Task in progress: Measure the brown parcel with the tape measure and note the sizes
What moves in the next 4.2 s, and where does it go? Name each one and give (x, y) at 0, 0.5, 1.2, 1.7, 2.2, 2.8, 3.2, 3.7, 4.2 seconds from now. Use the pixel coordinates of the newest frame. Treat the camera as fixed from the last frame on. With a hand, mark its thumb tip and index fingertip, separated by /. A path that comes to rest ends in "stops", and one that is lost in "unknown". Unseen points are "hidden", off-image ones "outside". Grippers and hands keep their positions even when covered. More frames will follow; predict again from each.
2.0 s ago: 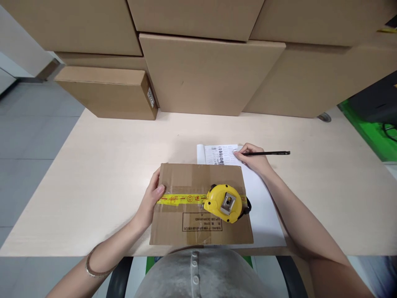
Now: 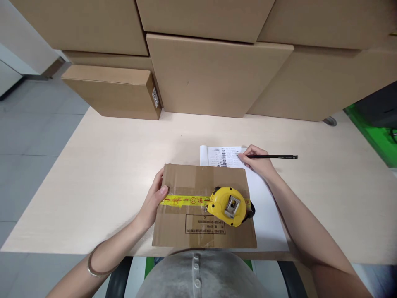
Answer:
black pen: (271, 156) (272, 155) (257, 150) (249, 164) stops
yellow tape measure: (229, 206) (229, 206) (229, 206) (229, 206) (225, 205) (175, 194) (193, 197) (276, 200) (278, 197)
left hand: (167, 182)/(172, 166) (167, 182)/(173, 167) (168, 182)/(173, 166) (167, 181)/(167, 161) (167, 186)/(179, 177) (147, 175)/(173, 171) (163, 184)/(176, 173) stops
right hand: (237, 155)/(246, 158) (237, 155)/(246, 158) (247, 153)/(260, 168) (248, 166)/(255, 177) (213, 214)/(223, 179) (172, 203)/(170, 176) (190, 205)/(184, 181) (265, 207)/(264, 191) (260, 206)/(263, 193)

